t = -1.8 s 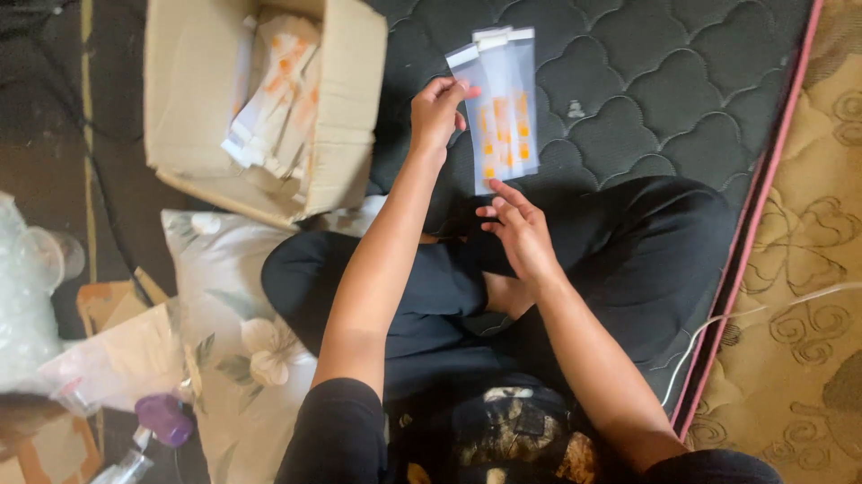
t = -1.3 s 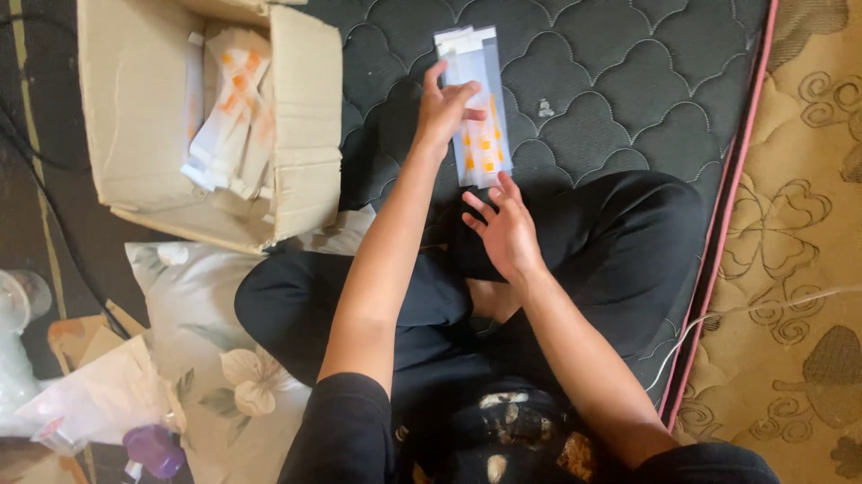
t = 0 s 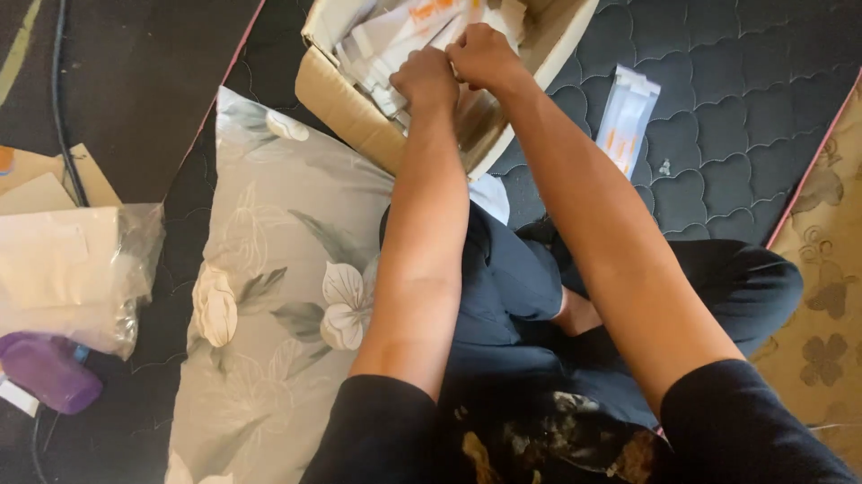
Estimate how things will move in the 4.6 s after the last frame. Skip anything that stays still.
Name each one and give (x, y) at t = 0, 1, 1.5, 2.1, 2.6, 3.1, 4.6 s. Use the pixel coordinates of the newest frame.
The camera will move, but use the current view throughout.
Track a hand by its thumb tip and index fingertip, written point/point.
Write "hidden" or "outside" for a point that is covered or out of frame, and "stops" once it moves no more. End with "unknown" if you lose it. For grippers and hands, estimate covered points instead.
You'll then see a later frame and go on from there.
clear plastic sleeve with orange print: (454, 60) (672, 145) (715, 184) (679, 164) (676, 166) (679, 168) (669, 211)
left hand: (446, 80)/(440, 72) (640, 146)/(634, 150) (643, 160)/(643, 154) (621, 134)/(623, 129) (623, 135)/(625, 129) (620, 137)/(621, 132) (665, 182)/(671, 181)
right hand: (459, 53)/(464, 66) (640, 145)/(636, 139) (732, 193)/(744, 199) (729, 181)/(728, 183) (729, 183)/(728, 185) (732, 184)/(731, 186) (662, 219)/(672, 190)

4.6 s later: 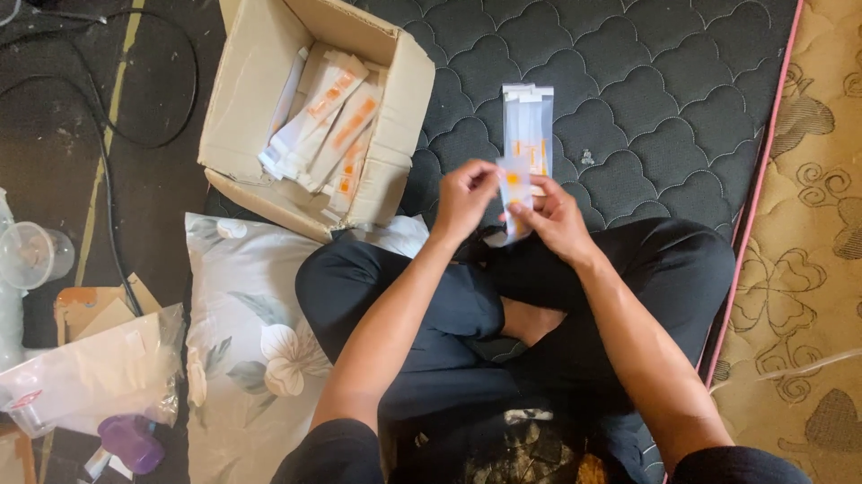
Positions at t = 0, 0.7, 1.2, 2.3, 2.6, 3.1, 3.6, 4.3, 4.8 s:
clear plastic sleeve with orange print: (515, 199) (482, 208) (482, 206) (501, 173) (573, 191) (559, 209) (539, 189) stops
left hand: (497, 176)/(503, 173) (464, 151)/(465, 145) (464, 149)/(466, 144) (443, 146)/(444, 142) (524, 204)/(521, 198) (518, 205)/(523, 212) (460, 195)/(464, 202) (463, 188)/(467, 194) (461, 180)/(464, 175)
right hand: (512, 208)/(516, 179) (481, 265)/(476, 249) (481, 265)/(475, 248) (542, 217)/(549, 212) (547, 214)/(547, 210) (546, 202)/(549, 208) (570, 186)/(572, 189) stops

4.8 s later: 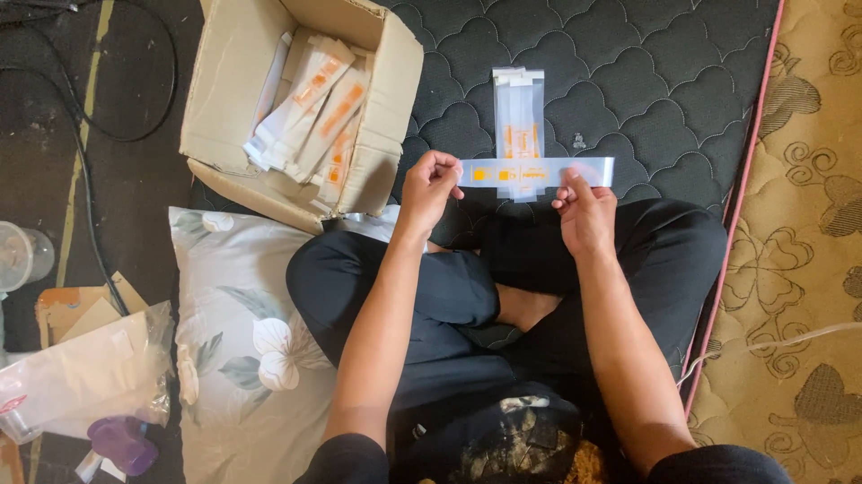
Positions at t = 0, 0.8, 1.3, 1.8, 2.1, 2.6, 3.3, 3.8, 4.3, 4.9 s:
clear plastic sleeve with orange print: (535, 172) (537, 169) (536, 206) (502, 195) (490, 199) (492, 173) (488, 173) (488, 173) (488, 174) (521, 168)
left hand: (456, 170)/(459, 165) (450, 179)/(453, 179) (495, 185)/(496, 181) (488, 171)/(487, 173) (478, 156)/(473, 158) (482, 128)/(481, 129) (477, 127)/(475, 127) (475, 127)/(474, 126) (475, 132)/(474, 132) (494, 159)/(511, 139)
right hand: (570, 170)/(571, 177) (574, 170)/(576, 168) (546, 185)/(552, 180) (502, 203)/(508, 196) (493, 233)/(499, 222) (497, 236)/(499, 223) (495, 238)/(498, 223) (494, 241)/(496, 224) (494, 244)/(498, 235) (552, 175)/(539, 167)

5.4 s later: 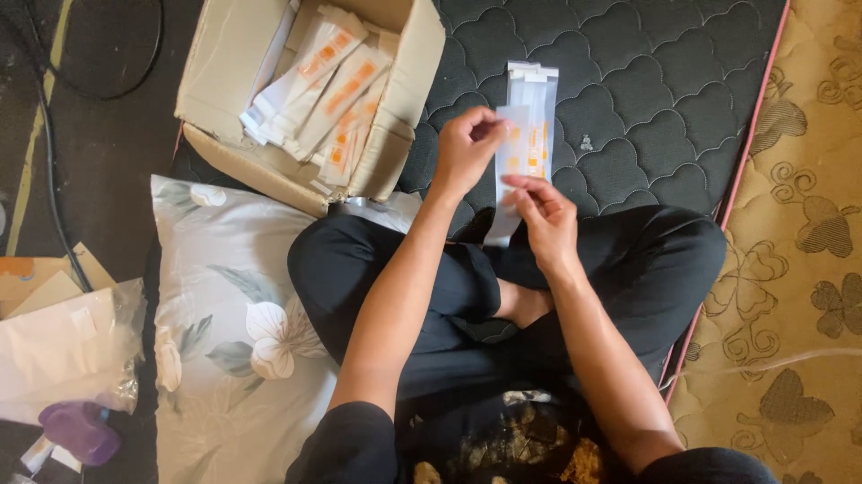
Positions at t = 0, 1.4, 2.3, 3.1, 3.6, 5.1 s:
clear plastic sleeve with orange print: (510, 175) (498, 188) (547, 168) (554, 173) (546, 161) (536, 158)
left hand: (509, 129)/(505, 130) (499, 127)/(500, 129) (476, 143)/(475, 138) (495, 170)/(497, 170) (467, 161)/(473, 155) (459, 155)/(464, 148)
right hand: (514, 191)/(509, 180) (502, 249)/(492, 243) (595, 197)/(626, 181) (551, 168)/(546, 168) (592, 162)/(592, 166) (591, 162)/(592, 167)

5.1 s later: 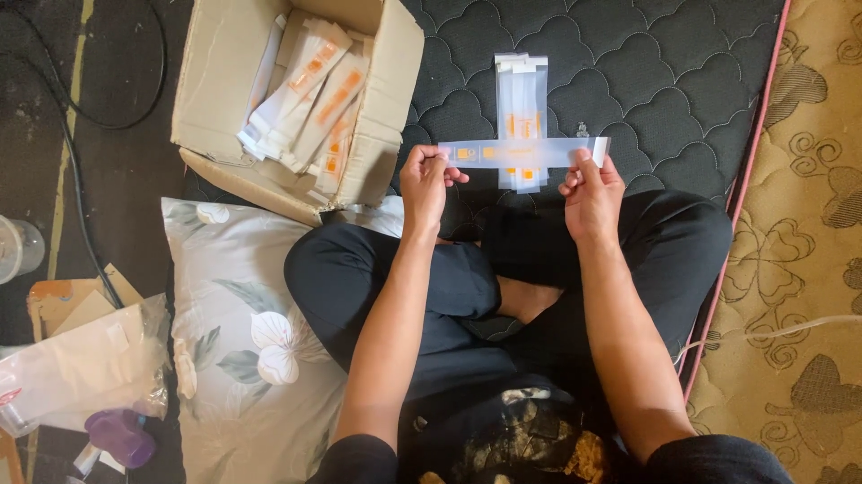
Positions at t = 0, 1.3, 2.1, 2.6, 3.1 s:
clear plastic sleeve with orange print: (523, 153) (486, 207) (476, 207) (473, 207) (489, 172)
left hand: (443, 157)/(448, 150) (478, 154)/(483, 153) (462, 150)/(464, 148) (460, 151)/(461, 148) (479, 107)/(484, 114)
right hand: (581, 153)/(582, 158) (491, 203)/(506, 170) (476, 287)/(489, 243) (476, 287)/(486, 243) (486, 252)/(495, 205)

